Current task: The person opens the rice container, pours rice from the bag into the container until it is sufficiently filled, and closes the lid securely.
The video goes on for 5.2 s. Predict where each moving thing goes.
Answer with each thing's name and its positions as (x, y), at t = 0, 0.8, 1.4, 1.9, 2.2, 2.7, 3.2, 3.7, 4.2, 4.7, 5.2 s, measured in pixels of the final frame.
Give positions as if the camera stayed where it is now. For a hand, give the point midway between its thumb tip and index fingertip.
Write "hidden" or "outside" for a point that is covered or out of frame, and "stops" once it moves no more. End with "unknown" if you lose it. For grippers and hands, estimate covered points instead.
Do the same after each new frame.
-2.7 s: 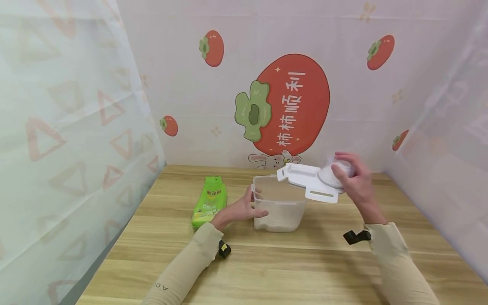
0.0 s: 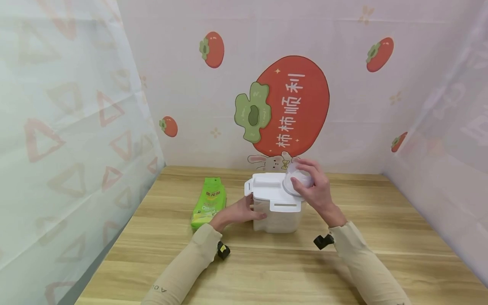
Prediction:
left hand: (266, 203) (267, 205) (255, 203) (250, 193) (256, 196) (266, 200) (275, 199) stops
right hand: (295, 174) (294, 177) (298, 176) (307, 181) (309, 186) (303, 195) (298, 197) (295, 198) stops

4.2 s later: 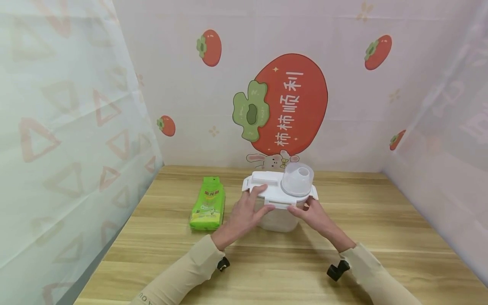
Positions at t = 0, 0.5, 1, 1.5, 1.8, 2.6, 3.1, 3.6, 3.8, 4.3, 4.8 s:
translucent plastic rice container: (278, 214) (279, 214) (278, 213) (278, 214) (276, 215) (272, 215) (270, 215) (268, 216) (268, 216) stops
white lid with measuring cup: (280, 187) (279, 187) (279, 186) (279, 187) (278, 187) (275, 186) (272, 185) (270, 185) stops
left hand: (271, 198) (271, 197) (270, 196) (269, 195) (266, 194) (259, 187) (254, 182) (254, 183) (254, 184) (252, 185) (265, 194)
right hand: (292, 198) (292, 198) (292, 196) (293, 198) (300, 199) (301, 195) (294, 200) (290, 202) (289, 202) (287, 203) (281, 204)

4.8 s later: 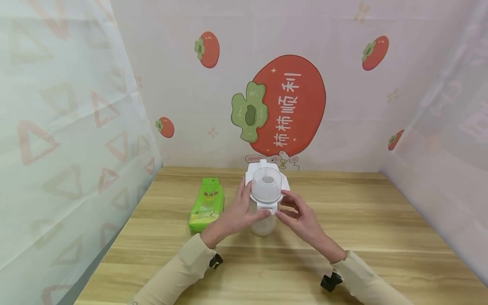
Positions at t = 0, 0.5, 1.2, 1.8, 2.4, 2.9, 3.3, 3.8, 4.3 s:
white lid with measuring cup: (267, 184) (266, 184) (266, 183) (266, 183) (265, 184) (265, 184) (268, 185) (271, 189) (274, 192)
right hand: (279, 204) (279, 204) (279, 204) (279, 204) (279, 205) (278, 206) (286, 197) (295, 188) (293, 193)

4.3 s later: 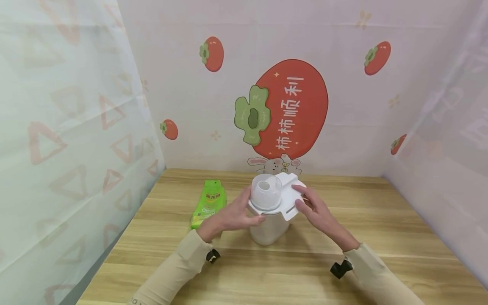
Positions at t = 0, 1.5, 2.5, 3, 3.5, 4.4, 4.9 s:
left hand: (264, 202) (257, 195) stops
right hand: (295, 195) (290, 204) stops

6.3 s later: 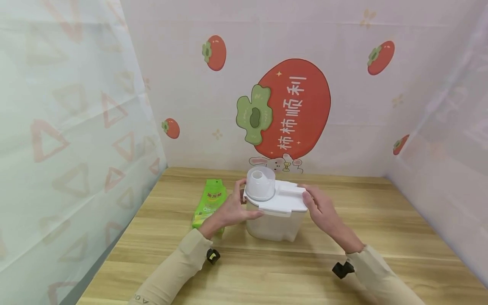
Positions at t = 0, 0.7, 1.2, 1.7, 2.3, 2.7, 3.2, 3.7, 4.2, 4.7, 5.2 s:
white lid with measuring cup: (276, 194) (276, 190) (275, 188) (276, 186) (276, 187) (276, 185) (276, 186) (276, 186) (276, 187) (276, 186) (279, 184)
left hand: (257, 198) (255, 189) (255, 186) (257, 187) (264, 198) (274, 205) (274, 206) (275, 205) (275, 205) (274, 203) (269, 200)
right hand: (303, 192) (301, 198) (296, 202) (293, 203) (292, 205) (289, 207) (289, 208) (288, 209) (289, 208) (290, 207) (300, 202)

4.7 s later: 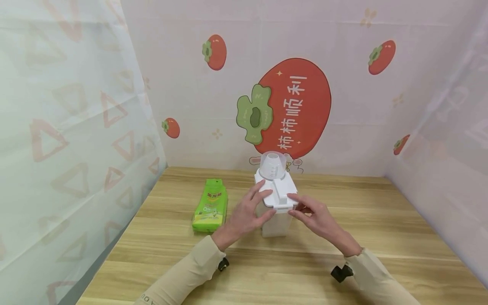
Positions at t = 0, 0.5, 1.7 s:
translucent plastic rice container: (275, 220) (278, 216) (285, 203)
white lid with measuring cup: (276, 186) (280, 184) (290, 176)
left hand: (274, 203) (269, 200) (231, 157)
right hand: (291, 207) (301, 202) (318, 180)

